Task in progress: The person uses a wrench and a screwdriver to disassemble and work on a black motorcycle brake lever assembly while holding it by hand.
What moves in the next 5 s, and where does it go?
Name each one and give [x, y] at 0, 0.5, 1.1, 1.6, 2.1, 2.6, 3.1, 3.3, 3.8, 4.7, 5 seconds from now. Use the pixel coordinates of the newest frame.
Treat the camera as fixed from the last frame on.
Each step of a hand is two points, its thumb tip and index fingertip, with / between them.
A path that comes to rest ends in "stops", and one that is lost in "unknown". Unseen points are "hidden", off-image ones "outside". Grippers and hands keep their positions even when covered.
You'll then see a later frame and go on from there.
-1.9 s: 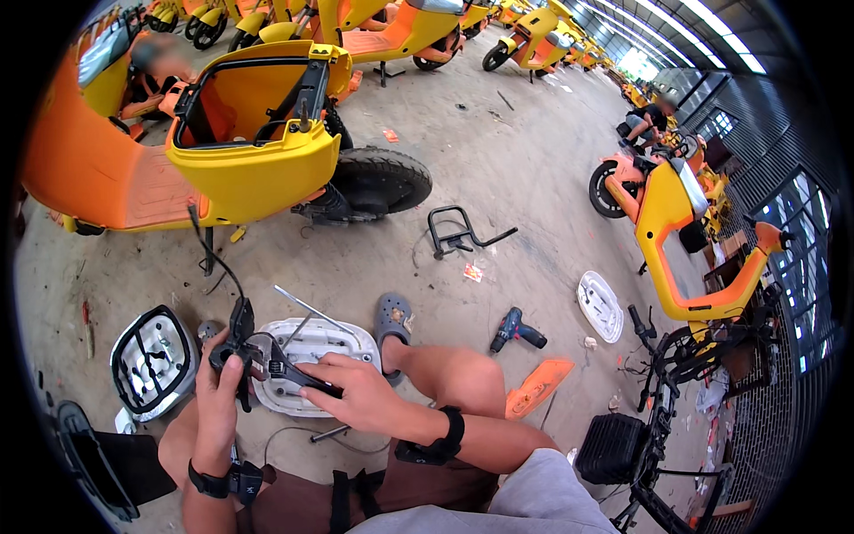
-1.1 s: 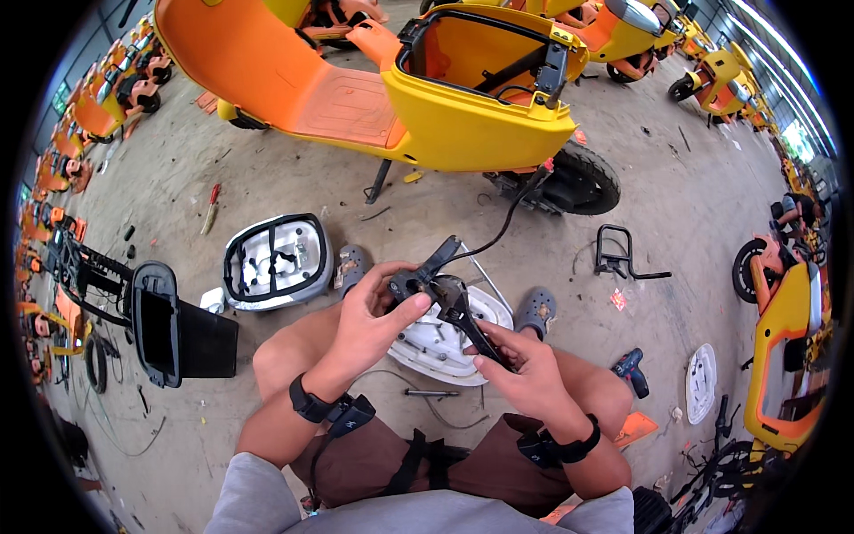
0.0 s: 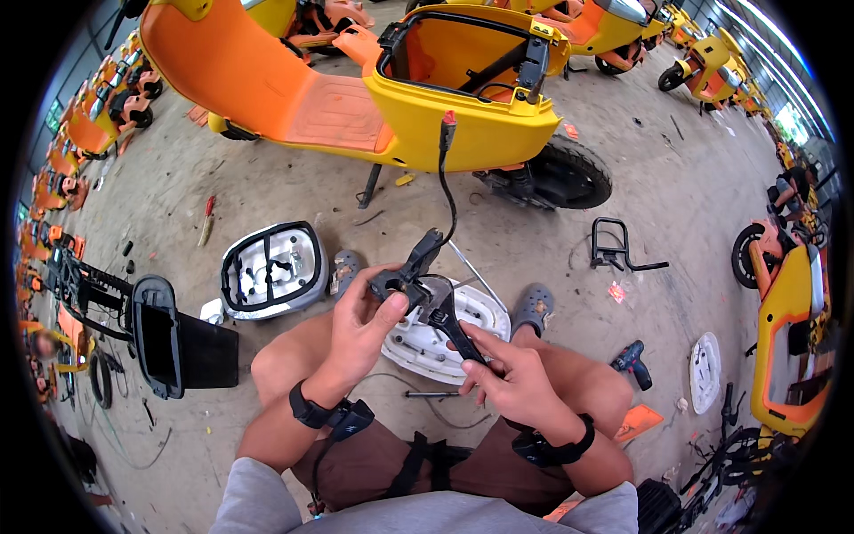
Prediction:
black brake lever assembly with cable: [407, 276] [407, 281] [408, 279] [424, 298] [425, 289] [461, 275] [418, 279] [406, 276] [390, 272] [399, 289] [403, 287]
black adjustable wrench: [456, 332] [462, 338] [459, 336] [465, 343] [469, 328] [497, 299] [473, 315] [463, 315] [471, 338] [455, 348] [450, 338]
left hand: [400, 295]/[399, 268] [405, 302]/[400, 270] [407, 301]/[402, 273] [429, 325]/[421, 284] [434, 319]/[422, 278] [480, 288]/[462, 274] [434, 283]/[432, 293] [414, 281]/[418, 286] [385, 298]/[388, 257] [406, 327]/[398, 269] [408, 320]/[397, 269]
right hand: [468, 367]/[460, 323] [472, 359]/[463, 323] [466, 353]/[458, 324] [459, 340]/[451, 339] [459, 332]/[454, 321] [493, 318]/[504, 302] [473, 328]/[473, 303] [469, 321]/[458, 293] [462, 325]/[451, 334] [448, 324]/[442, 361] [439, 329]/[436, 351]

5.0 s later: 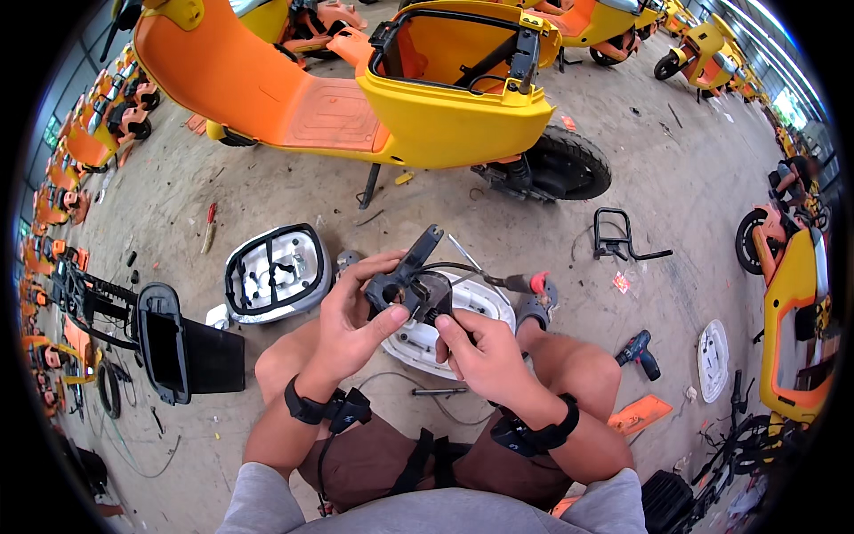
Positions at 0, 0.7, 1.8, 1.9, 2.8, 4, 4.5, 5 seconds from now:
black brake lever assembly with cable: [402, 280] [402, 286] [385, 286] [386, 285] [410, 297] [420, 297] [434, 299] [424, 274]
black adjustable wrench: [451, 331] [475, 320] [450, 333] [448, 332] [468, 344] [478, 326] [498, 324] [499, 315]
left hand: [407, 314]/[395, 264] [397, 317]/[395, 268] [397, 312]/[383, 265] [398, 312]/[383, 265] [416, 333]/[401, 279] [416, 278]/[416, 296] [429, 286]/[428, 299] [389, 271]/[410, 275]
right hand: [440, 322]/[438, 345] [465, 326]/[465, 286] [439, 314]/[433, 343] [439, 314]/[433, 343] [457, 322]/[464, 358] [463, 328]/[465, 304] [478, 331]/[477, 300] [479, 325]/[481, 292]

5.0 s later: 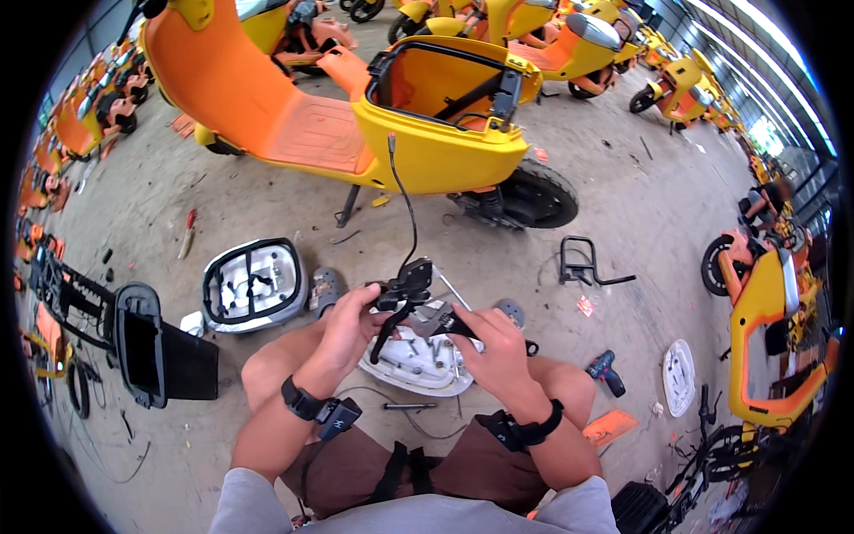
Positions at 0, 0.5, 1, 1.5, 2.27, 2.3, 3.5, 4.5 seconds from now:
black adjustable wrench: [470, 328] [446, 343] [442, 353] [444, 353] [468, 330] [467, 329] [446, 356] [442, 339]
left hand: [371, 287]/[389, 292] [385, 308]/[388, 282] [397, 323]/[393, 287] [399, 323]/[393, 289] [386, 307]/[394, 293] [384, 306]/[394, 293] [396, 324]/[390, 290] [385, 311]/[384, 292]
right hand: [452, 338]/[454, 308] [439, 335]/[431, 351] [433, 339]/[422, 350] [436, 338]/[425, 351] [452, 334]/[448, 303] [452, 333]/[448, 301] [434, 337]/[428, 359] [430, 339]/[432, 319]

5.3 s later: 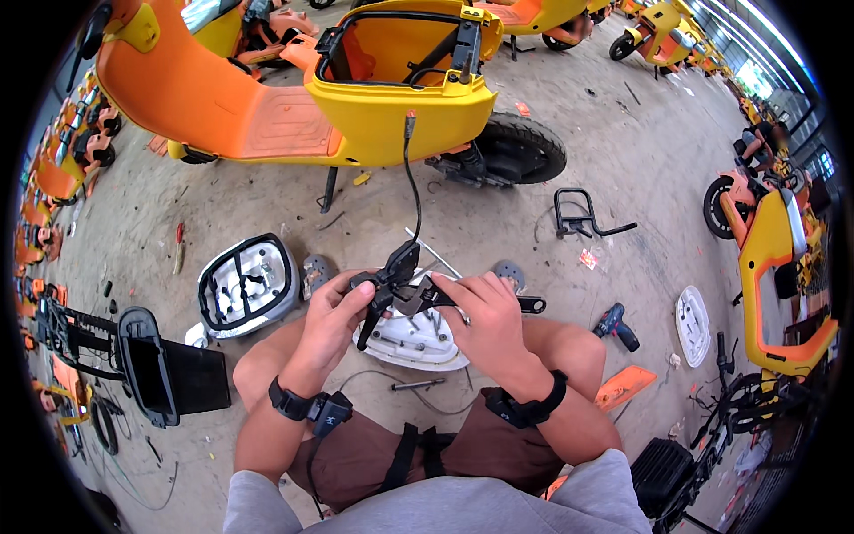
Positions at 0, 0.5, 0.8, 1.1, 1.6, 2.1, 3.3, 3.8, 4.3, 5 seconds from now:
black brake lever assembly with cable: [386, 280] [389, 287] [385, 290] [415, 278] [437, 278] [429, 289] [435, 292] [427, 290] [426, 288] [450, 285]
black adjustable wrench: [463, 299] [448, 312] [439, 295] [456, 304] [473, 308] [471, 316] [474, 319] [471, 317] [468, 317] [487, 317]
left hand: [369, 285]/[381, 273] [356, 280]/[381, 280] [343, 264]/[379, 270] [411, 303]/[388, 245] [255, 347]/[264, 310] [380, 323]/[394, 299] [629, 483]/[654, 481] [611, 481]/[625, 443] [604, 468]/[619, 443] [607, 485]/[648, 504]
right hand: [445, 309]/[439, 274] [418, 272]/[421, 293] [412, 278]/[401, 282] [440, 259]/[434, 279] [453, 262]/[456, 286] [449, 274]/[450, 299] [452, 279]/[458, 302] [444, 279]/[455, 303] [445, 279]/[456, 302] [465, 277]/[472, 300]

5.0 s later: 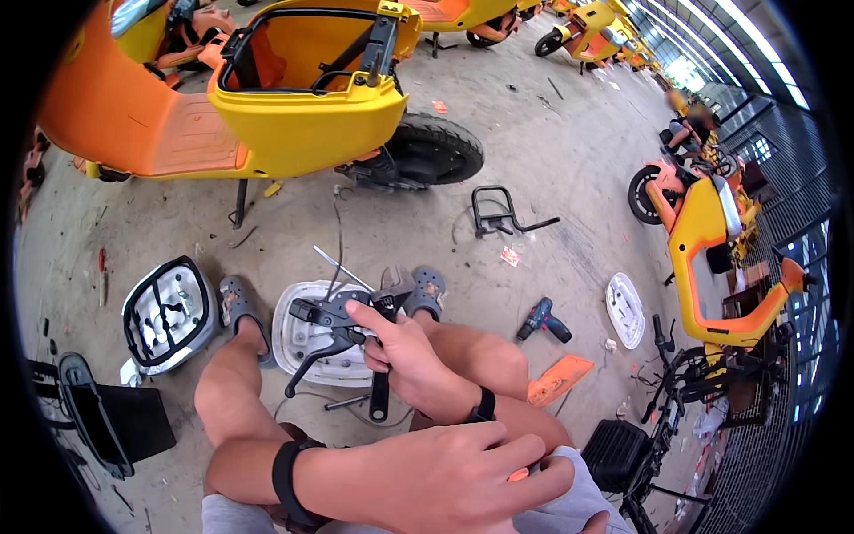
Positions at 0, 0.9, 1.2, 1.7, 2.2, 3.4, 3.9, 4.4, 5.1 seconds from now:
black brake lever assembly with cable: [339, 314] [316, 319] [318, 319] [320, 317] [347, 315] [330, 305] [325, 306] [337, 305] [334, 311]
black adjustable wrench: [383, 342] [365, 343] [366, 346] [374, 332] [391, 325] [387, 328] [379, 328] [382, 335] [381, 336]
left hand: [535, 511]/[581, 530] [499, 507]/[549, 528] [497, 517]/outside [287, 320]/[264, 267] [344, 366]/[316, 297] [328, 349]/[286, 268] [330, 342]/[280, 263] [357, 342]/[300, 262] [357, 334]/[328, 290]
right hand: [352, 305]/[364, 326] [331, 305]/[342, 326] [333, 308]/[344, 327] [338, 307]/[339, 325] [366, 294]/[369, 310] [352, 302]/[366, 319] [345, 307]/[355, 322] [357, 300]/[368, 324] [354, 302]/[365, 327]

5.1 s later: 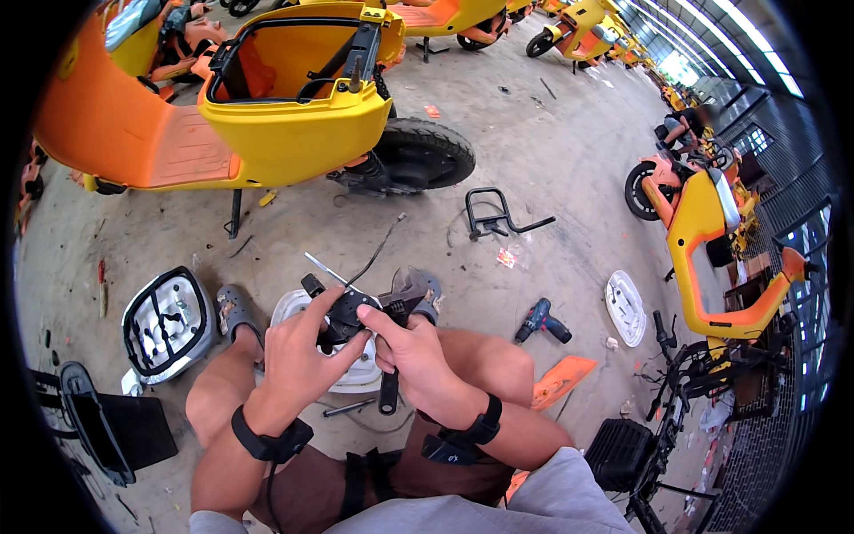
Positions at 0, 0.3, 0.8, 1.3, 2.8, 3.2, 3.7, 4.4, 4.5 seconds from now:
black brake lever assembly with cable: [346, 312] [347, 315] [346, 314] [345, 316] [344, 305] [335, 319] [338, 316] [315, 370] [311, 373]
black adjustable wrench: [392, 339] [395, 340] [392, 339] [392, 341] [396, 335] [396, 333] [395, 332] [367, 338] [366, 341]
left hand: [368, 336]/[340, 291] [367, 338]/[345, 298] [359, 340]/[344, 302] [361, 345]/[341, 298] [356, 350]/[317, 268] [344, 362]/[285, 266] [339, 362]/[296, 283] [315, 339]/[308, 312] [317, 347]/[309, 316]
right hand: [365, 305]/[376, 330] [367, 308]/[378, 331] [367, 307]/[380, 331] [363, 310]/[371, 330] [366, 306]/[374, 327] [359, 316]/[368, 333] [364, 305]/[379, 332] [328, 350]/[329, 353] [322, 352]/[323, 355]

